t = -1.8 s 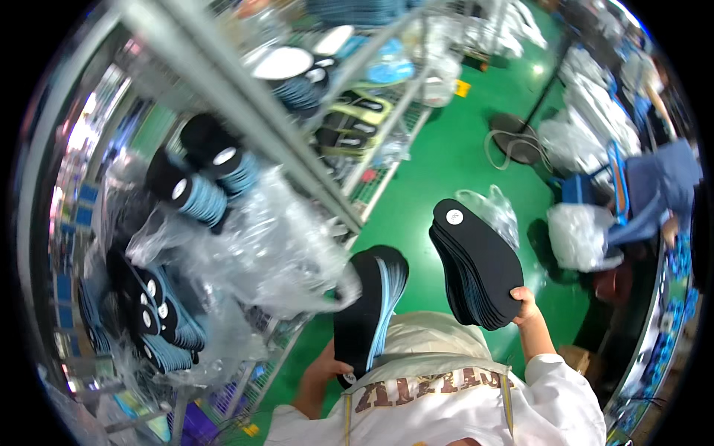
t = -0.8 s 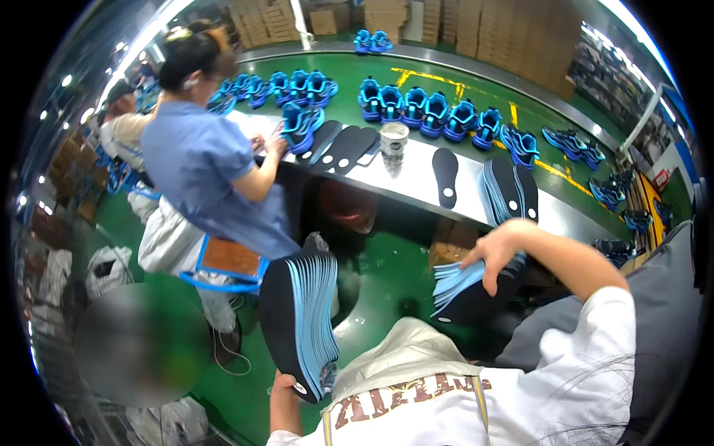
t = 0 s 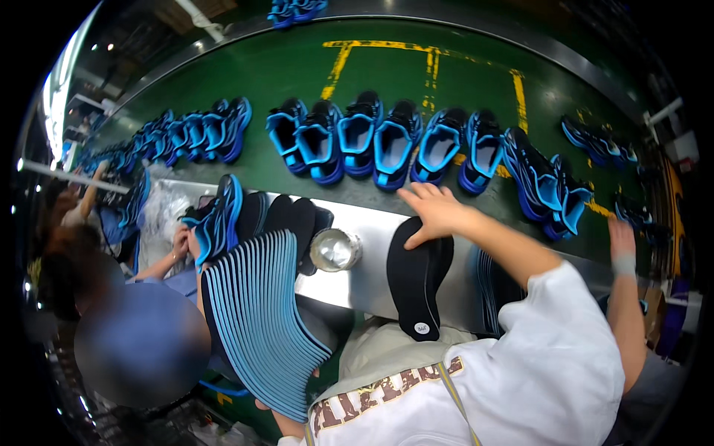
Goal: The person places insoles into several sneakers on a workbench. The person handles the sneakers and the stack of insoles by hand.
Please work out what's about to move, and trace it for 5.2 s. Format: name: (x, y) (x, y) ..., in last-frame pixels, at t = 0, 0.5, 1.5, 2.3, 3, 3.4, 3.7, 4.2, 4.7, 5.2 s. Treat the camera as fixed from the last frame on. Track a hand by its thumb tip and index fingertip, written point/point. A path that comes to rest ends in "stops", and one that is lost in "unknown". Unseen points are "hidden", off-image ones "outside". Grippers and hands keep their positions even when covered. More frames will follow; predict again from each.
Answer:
stack of black and blue insoles: (418, 277) (423, 269) (449, 286) (449, 286) (465, 279) (478, 275) stops
stack of black and blue insoles: (262, 318) (341, 211) (486, 289) (485, 280) (498, 292) (517, 282) stops
black and blue sneaker: (321, 142) (321, 142) (321, 142) (321, 142) (321, 142) (321, 142) (319, 130) (388, 130) (434, 148) (431, 161)
black and blue sneaker: (359, 134) (359, 134) (359, 134) (359, 134) (359, 134) (359, 134) (359, 134) (429, 141) (472, 151) (472, 151)
black and blue sneaker: (396, 145) (396, 145) (396, 145) (396, 145) (396, 145) (396, 145) (402, 140) (463, 151) (506, 157) (506, 157)
black and blue sneaker: (438, 146) (438, 146) (438, 146) (438, 146) (438, 146) (438, 146) (446, 138) (500, 156) (537, 161) (537, 161)
black and blue sneaker: (482, 151) (482, 151) (482, 151) (482, 151) (482, 151) (482, 151) (482, 151) (529, 151) (559, 150) (559, 150)
black and blue sneaker: (529, 175) (529, 175) (529, 175) (529, 175) (529, 175) (529, 175) (529, 175) (550, 185) (577, 192) (577, 192)
black and blue sneaker: (567, 201) (567, 201) (567, 201) (567, 201) (567, 201) (567, 201) (567, 201) (574, 203) (591, 221) (591, 221)
black insole with blue underside: hidden hidden hidden hidden hidden hidden hidden hidden (520, 288) (488, 188)
left hand: (284, 359)/(294, 330) (307, 256)/(349, 244) (494, 331)/(459, 290) (447, 336)/(430, 355) (465, 279)/(429, 269) (349, 212)/(335, 182) (342, 170)/(344, 133) (431, 184)/(428, 169) (442, 139)/(433, 111) (429, 130)/(425, 132)
right hand: (413, 250)/(402, 191) (410, 280)/(447, 252) (469, 337)/(462, 324) (499, 308)/(513, 290) (513, 296)/(498, 290) (549, 280)/(551, 266) (385, 184)/(384, 148) (474, 197)/(480, 187) (507, 325)/(531, 297) (493, 201)/(495, 209)

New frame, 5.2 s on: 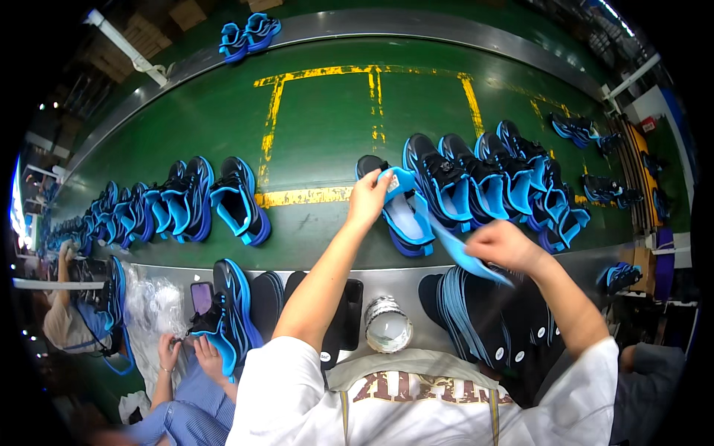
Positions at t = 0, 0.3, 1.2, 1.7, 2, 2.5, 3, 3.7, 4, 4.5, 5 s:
black and blue sneaker: (396, 206) (392, 206) (391, 206) (388, 202) (393, 213) (373, 199) (362, 187) stops
black and blue sneaker: (438, 181) (438, 181) (438, 181) (438, 181) (438, 181) (438, 181) (438, 181) (435, 197) stops
black insole with blue underside: (466, 252) (401, 207) (398, 216) (406, 219) (409, 225) (382, 201) (376, 193) stops
black insole with blue underside: hidden hidden hidden hidden hidden hidden (503, 305) (465, 207) (445, 203) (444, 205) (444, 210)
left hand: (388, 173)/(384, 173) (393, 179)/(392, 179) (386, 181)/(386, 183) (390, 191)/(386, 178) (387, 210)/(380, 197) (357, 174)/(352, 172) (333, 180)/(329, 183) (439, 165)/(423, 176) (447, 174)/(432, 180) (442, 174)/(435, 183) (441, 180)/(432, 188)
right hand: (471, 252)/(473, 256) (409, 223)/(409, 222) (411, 234)/(411, 228) (407, 247)/(427, 248) (432, 265)/(432, 249) (410, 251)/(411, 225) (498, 347)/(515, 327) (479, 228)/(481, 227) (451, 212)/(452, 210) (447, 218)/(445, 218) (452, 229)/(448, 224)

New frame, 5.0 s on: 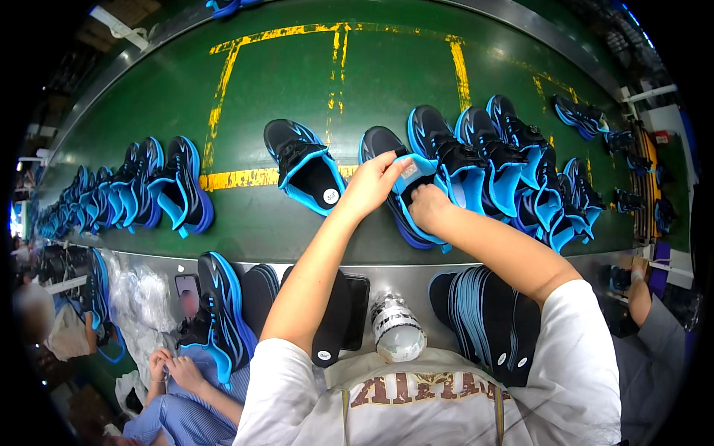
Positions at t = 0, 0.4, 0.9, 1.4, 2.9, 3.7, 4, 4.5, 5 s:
black and blue sneaker: (399, 186) (399, 183) (398, 195) (383, 170) stops
black and blue sneaker: (446, 162) (446, 162) (446, 162) (446, 162) (441, 182) (444, 184) (444, 180) (451, 196) (433, 185)
black insole with blue underside: (414, 195) (417, 209) (412, 216) (395, 184) stops
black insole with blue underside: hidden hidden hidden (534, 315) (457, 194) (439, 194) (453, 201) (470, 228) (440, 204)
left hand: (407, 164)/(396, 172) (411, 178)/(407, 158) (388, 200)/(390, 189) (379, 156)/(391, 150) (462, 161)/(446, 167) (458, 158)/(444, 163) (460, 171)/(441, 155) (471, 219)/(454, 211) (500, 162)/(485, 130)
right hand: (421, 218)/(418, 211) (411, 241)/(434, 241) (426, 270)/(427, 254) (525, 331)/(535, 306) (467, 225)/(467, 223) (444, 211)/(446, 211) (452, 233)/(463, 234) (479, 279)/(474, 261) (522, 349)/(540, 330)

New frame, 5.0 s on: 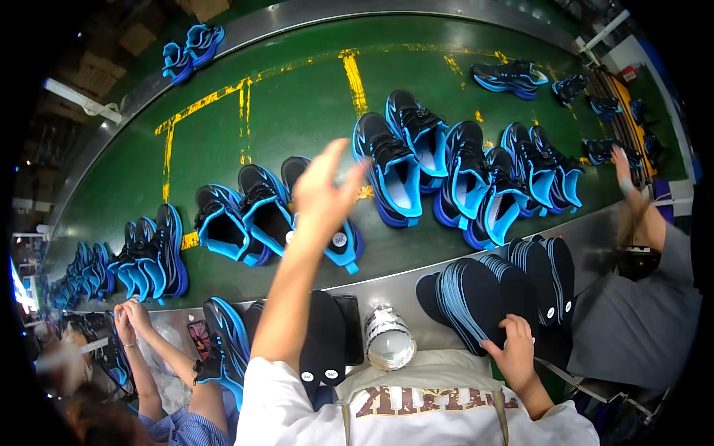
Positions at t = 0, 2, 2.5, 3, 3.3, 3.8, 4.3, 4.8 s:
black and blue sneaker: (387, 168) (378, 199) (380, 197) (380, 192) (377, 188) (387, 193) stops
black and blue sneaker: (461, 174) (461, 174) (461, 174) (461, 174) (461, 174) (461, 174) (462, 167) (470, 156)
black and blue sneaker: (496, 198) (496, 198) (496, 198) (496, 198) (496, 198) (496, 198) (499, 173) (508, 170)
black insole with blue underside: (482, 303) (394, 203) (404, 199) (398, 191) (404, 206) (412, 211) (401, 201) (401, 201)
left hand: (364, 168)/(341, 143) (386, 178)/(387, 179) (401, 185)/(385, 177) (384, 176)/(367, 172) (389, 173)/(377, 164) (398, 215)/(398, 203) (373, 205)/(372, 210) (422, 137)/(401, 109)
right hand: (485, 349)/(502, 326) (408, 227)/(406, 219) (390, 220)/(377, 204) (397, 217)/(393, 212) (409, 246)/(425, 235) (451, 275)/(444, 250) (471, 221)/(472, 204) (539, 285)/(544, 258)

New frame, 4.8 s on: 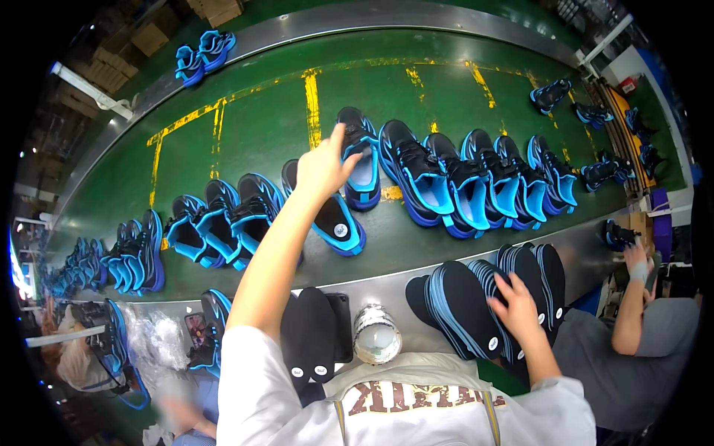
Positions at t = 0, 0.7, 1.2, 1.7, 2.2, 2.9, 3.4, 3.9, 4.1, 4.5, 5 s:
black and blue sneaker: (359, 158) (385, 214) (384, 210) (383, 210) (391, 215) (386, 213) (385, 210) (387, 218) (372, 206) stops
black and blue sneaker: (415, 173) (415, 173) (415, 173) (415, 173) (415, 173) (415, 173) (415, 173) (415, 173) (415, 173) (434, 181) (472, 186)
black and blue sneaker: (456, 186) (456, 186) (456, 186) (456, 186) (456, 186) (456, 186) (456, 186) (456, 186) (456, 186) (474, 181) (490, 181)
black and blue sneaker: (491, 178) (491, 178) (491, 178) (491, 178) (491, 178) (491, 178) (491, 178) (491, 178) (491, 178) (504, 171) (515, 166)
black and blue sneaker: (521, 182) (521, 182) (521, 182) (521, 182) (521, 182) (521, 182) (521, 182) (521, 182) (521, 182) (530, 177) (539, 174)
black insole with blue underside: (505, 303) (521, 243) (394, 212) (392, 216) (393, 224) (392, 224) (405, 231) (399, 230) (379, 214) (379, 215) (392, 213)
left hand: (358, 154)/(340, 127) (380, 186)/(361, 197) (382, 184)/(369, 200) (380, 187)/(373, 194) (382, 197)/(371, 204) (378, 196)/(367, 207) (393, 216)/(382, 197) (373, 217)/(365, 212) (352, 198)/(343, 177) (352, 188)/(340, 189) (360, 205)/(360, 206)
right hand: (491, 305)/(498, 276) (538, 283)/(540, 267) (402, 232)/(403, 224) (403, 234)/(403, 230) (397, 230)/(398, 228) (412, 242)/(411, 238) (409, 259)/(418, 248) (426, 275)/(424, 261) (426, 236)/(420, 216) (462, 223)/(464, 214) (508, 322)/(522, 294)

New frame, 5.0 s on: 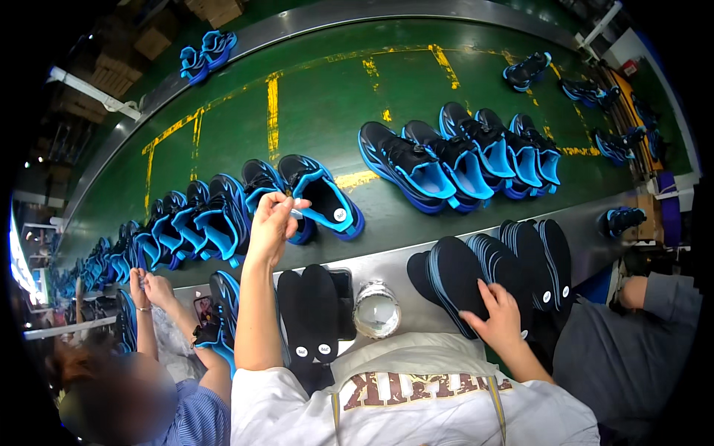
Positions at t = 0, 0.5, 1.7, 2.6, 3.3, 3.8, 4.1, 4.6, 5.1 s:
black and blue sneaker: (448, 165) (448, 165) (448, 165) (429, 140) (439, 166) stops
black and blue sneaker: (476, 147) (476, 147) (476, 147) (476, 147) (476, 147) (477, 127) (480, 127) (475, 135) (475, 139)
black and blue sneaker: (507, 153) (507, 153) (507, 153) (507, 153) (507, 153) (514, 135) (516, 134) (511, 140) (505, 148)
black insole with blue underside: (461, 281) (474, 276) (463, 208) (515, 266) stops
clear lidded cup with print: (376, 310) (376, 310) (376, 310) (376, 310) (379, 303) (384, 298) (388, 299) (399, 297) (418, 290)
left hand: (288, 196)/(290, 198) (427, 179)/(408, 168) (399, 161)/(383, 153) (372, 180)/(366, 196) (411, 317)/(402, 320) (422, 306)/(424, 295) (429, 310)/(434, 293) (434, 300)/(431, 269) (450, 303)/(457, 288)
right hand: (465, 314)/(480, 283) (487, 315)/(496, 285) (480, 241)/(481, 218) (453, 151)/(451, 140) (492, 203)/(494, 169) (483, 135)/(480, 135) (485, 132)/(481, 133) (475, 153)/(480, 144) (492, 166)/(499, 156)

